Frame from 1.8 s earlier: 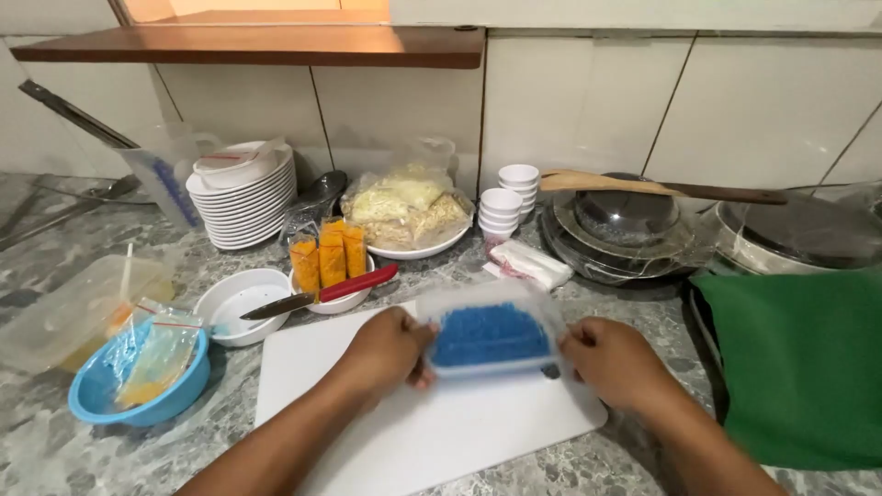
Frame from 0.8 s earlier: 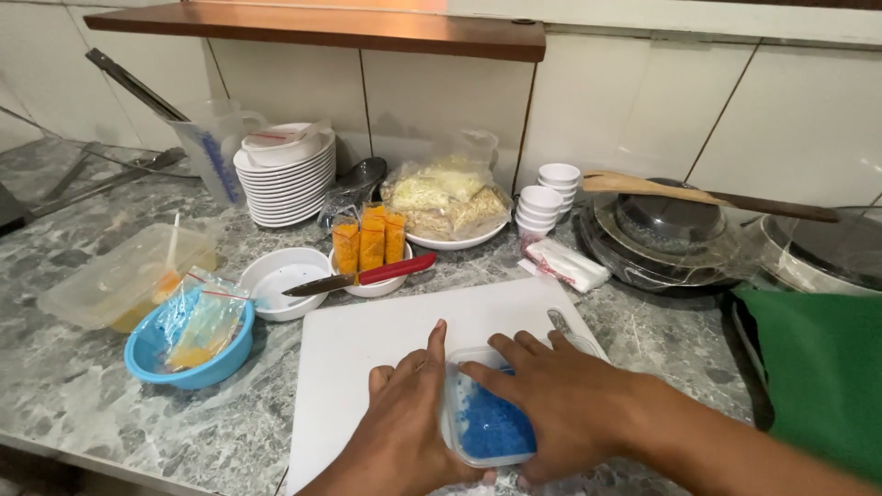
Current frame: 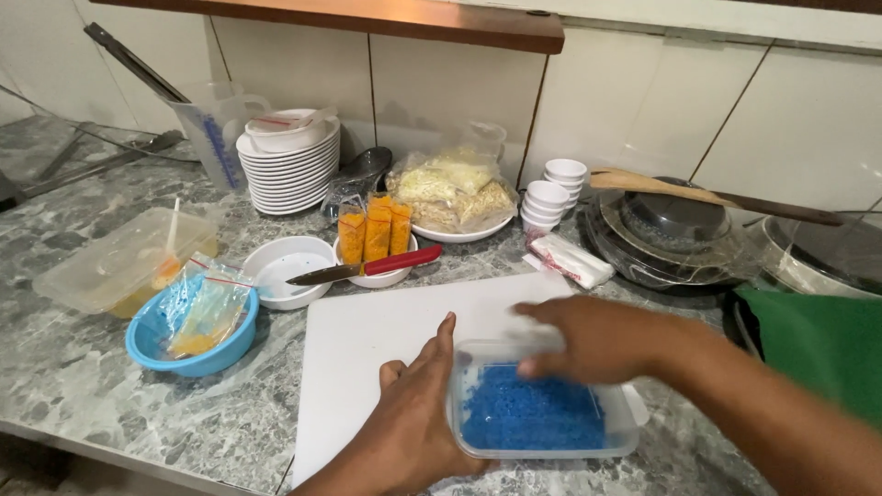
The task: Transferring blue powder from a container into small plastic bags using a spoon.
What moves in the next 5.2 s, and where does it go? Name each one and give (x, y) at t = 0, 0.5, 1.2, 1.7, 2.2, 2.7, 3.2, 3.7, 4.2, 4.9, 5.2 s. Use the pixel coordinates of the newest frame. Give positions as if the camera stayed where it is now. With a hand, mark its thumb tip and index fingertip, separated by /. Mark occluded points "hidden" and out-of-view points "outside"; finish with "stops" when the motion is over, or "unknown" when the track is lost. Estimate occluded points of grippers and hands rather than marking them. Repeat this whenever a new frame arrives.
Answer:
clear plastic lid: (540, 397) (537, 392) (546, 370) (516, 274) (510, 310) (517, 308) stops
left hand: (501, 477)/(447, 312) (496, 477)/(445, 319) (503, 468)/(433, 317) (504, 472)/(441, 319) (474, 380)/(432, 322) (486, 325)/(482, 329) (495, 329)/(457, 348) (482, 333)/(480, 331) (470, 301)/(432, 326) (172, 244)/(181, 256) (189, 270)/(189, 275)
right hand: (519, 370)/(512, 303) (548, 330)/(563, 341) (551, 282)/(573, 308) (571, 195)/(564, 198) (572, 314)/(573, 332) (615, 380)/(664, 411) (608, 396)/(635, 425) (618, 382)/(655, 408) (615, 370)/(629, 414) (613, 362)/(652, 414) (618, 360)/(657, 413)

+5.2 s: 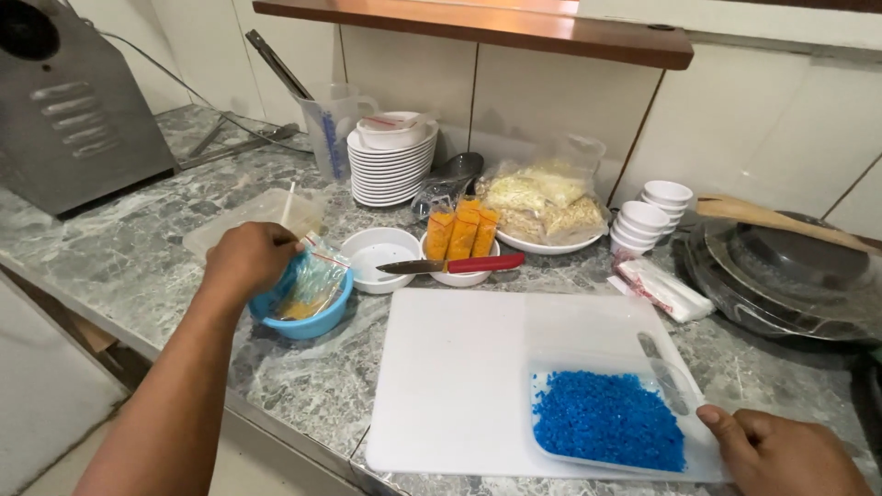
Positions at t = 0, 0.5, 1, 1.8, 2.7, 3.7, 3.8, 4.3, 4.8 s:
small zip bag with blue powder: (296, 269) (297, 263) (291, 222) (672, 383) (689, 394) (686, 389) (675, 377) (558, 345) (547, 360)
clear plastic spoon: hidden hidden hidden hidden hidden hidden hidden (736, 403) (685, 374)
left hand: (299, 243)/(297, 247) (299, 244)/(296, 253) (265, 200)/(266, 202) (668, 349)/(663, 355) (698, 421)/(705, 351) (702, 415)/(700, 358) (692, 410)/(688, 342) (582, 379)/(582, 324) (571, 398)/(573, 344)
right hand: (704, 404)/(745, 471) (702, 404)/(751, 471) (699, 406)/(747, 466) (734, 430)/(715, 389) (681, 429)/(666, 406) (706, 417)/(672, 406) (722, 412)/(692, 396) (717, 383)/(746, 357) (717, 368)/(698, 367)

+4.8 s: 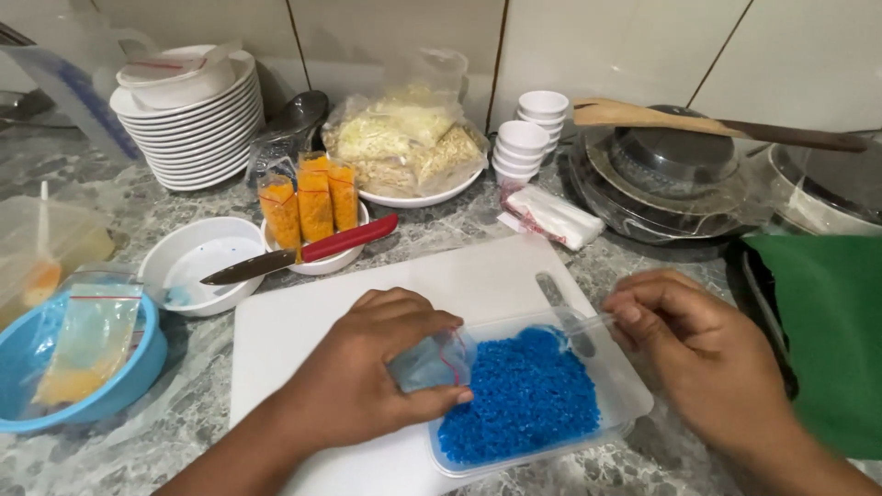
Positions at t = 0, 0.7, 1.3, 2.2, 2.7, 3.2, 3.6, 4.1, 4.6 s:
small zip bag with blue powder: (434, 361) (457, 364) (454, 360) (460, 380) (462, 381) (469, 379) (471, 378) (473, 372) (459, 367)
clear plastic spoon: (590, 324) (599, 341) (594, 344) (593, 339) (567, 352) (541, 370) (519, 385) (519, 385) (511, 389)
left hand: (470, 402)/(462, 330) (489, 380)/(467, 331) (479, 384)/(464, 314) (503, 416)/(477, 335) (505, 421)/(482, 341) (503, 421)/(482, 327) (500, 408)/(485, 334) (488, 397)/(481, 328) (490, 395)/(470, 327)
right hand: (622, 310)/(602, 312) (656, 305)/(638, 321) (634, 315)/(619, 308) (672, 308)/(654, 315) (636, 329)/(616, 328) (593, 369)/(580, 365) (580, 410)/(541, 393) (591, 458)/(548, 422) (594, 450)/(552, 428)

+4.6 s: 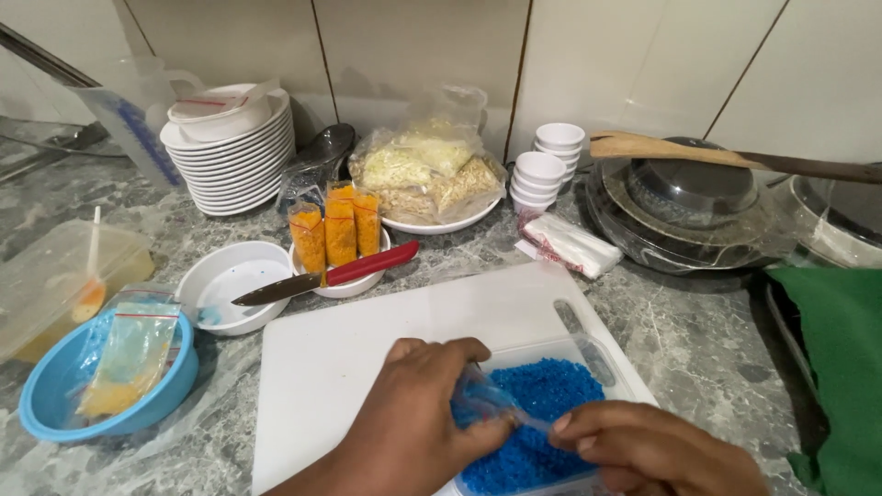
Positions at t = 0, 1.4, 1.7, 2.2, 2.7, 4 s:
small zip bag with blue powder: (478, 397) (443, 371) (449, 379) (451, 379) (457, 387) (461, 397)
clear plastic spoon: (531, 422) (528, 406) (582, 383) (564, 401) (643, 370) (622, 374)
left hand: (509, 427)/(489, 357) (487, 376)/(469, 348) (486, 384)/(469, 361) (482, 379)/(456, 378) (489, 389)/(470, 376) (497, 405)/(481, 374)
right hand: (615, 488)/(572, 463) (576, 447)/(549, 426) (641, 393)/(612, 392) (625, 426)/(602, 420) (695, 358)/(672, 353) (668, 339)/(645, 344)

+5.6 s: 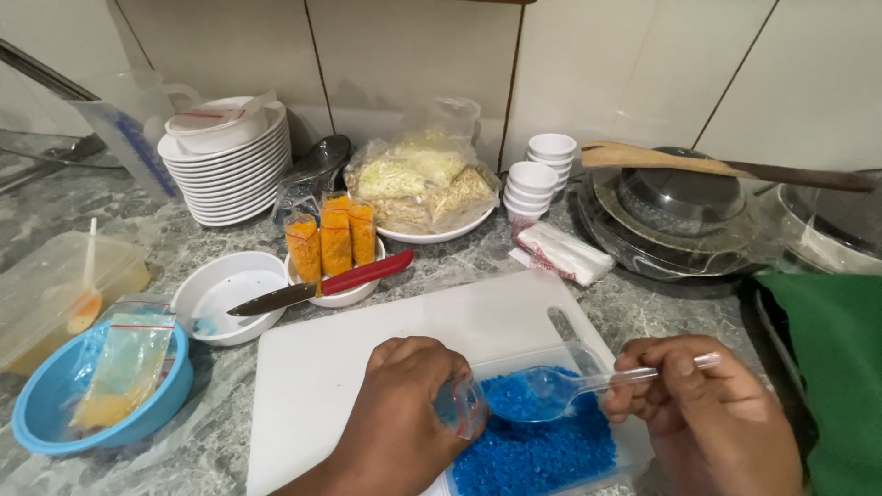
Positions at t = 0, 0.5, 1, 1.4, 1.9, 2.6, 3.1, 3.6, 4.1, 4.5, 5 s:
small zip bag with blue powder: (460, 402) (462, 407) (472, 414) (474, 416) (479, 406) (477, 404) (436, 377) stops
clear plastic spoon: (593, 383) (560, 394) (547, 401) (506, 418) (516, 416) (531, 414) (587, 381) (573, 393) (560, 386) (512, 424) (569, 412)
left hand: (479, 412)/(468, 392) (474, 424)/(468, 391) (491, 437)/(476, 395) (500, 434)/(480, 395) (483, 429)/(475, 390) (491, 425)/(473, 378) (475, 375)/(459, 361) (479, 384)/(461, 370) (475, 384)/(457, 367) stops
right hand: (668, 359)/(642, 361) (640, 382)/(623, 384) (608, 389)/(592, 392) (553, 437)/(530, 426) (573, 442)/(543, 427) (614, 439)/(578, 424) (630, 411)/(605, 398) (625, 401)/(601, 397) (606, 409)/(579, 397) (560, 463)/(537, 447) (644, 421)/(621, 420)

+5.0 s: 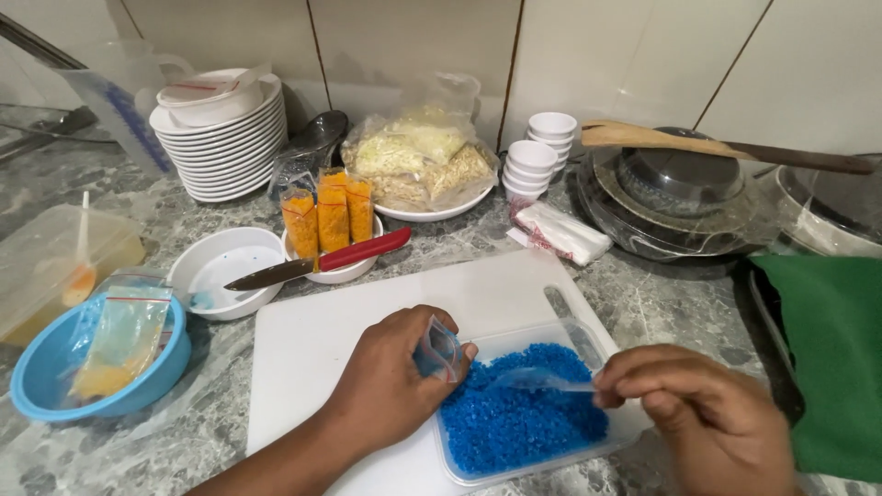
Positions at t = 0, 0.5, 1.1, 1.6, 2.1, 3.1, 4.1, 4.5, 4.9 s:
small zip bag with blue powder: (438, 350) (438, 351) (430, 347) (429, 346) (427, 347) (423, 352) (419, 338) (445, 373) (453, 378)
clear plastic spoon: (565, 384) (556, 388) (585, 376) (578, 379) (580, 383) (580, 378) (587, 355) (569, 368) (572, 363)
left hand: (472, 353)/(454, 345) (472, 359)/(452, 346) (467, 364)/(449, 353) (467, 364)/(446, 355) (467, 362)/(451, 354) (465, 363)/(447, 353) (462, 345)/(438, 334) (483, 375)/(468, 361) (493, 382)/(461, 376)
right hand: (638, 392)/(616, 392) (616, 381)/(583, 385) (634, 351)/(616, 346) (621, 356)/(603, 354) (622, 358)/(604, 356) (615, 353)/(603, 329) (637, 344)/(618, 333) (611, 348)/(589, 344) (622, 338)/(601, 329)

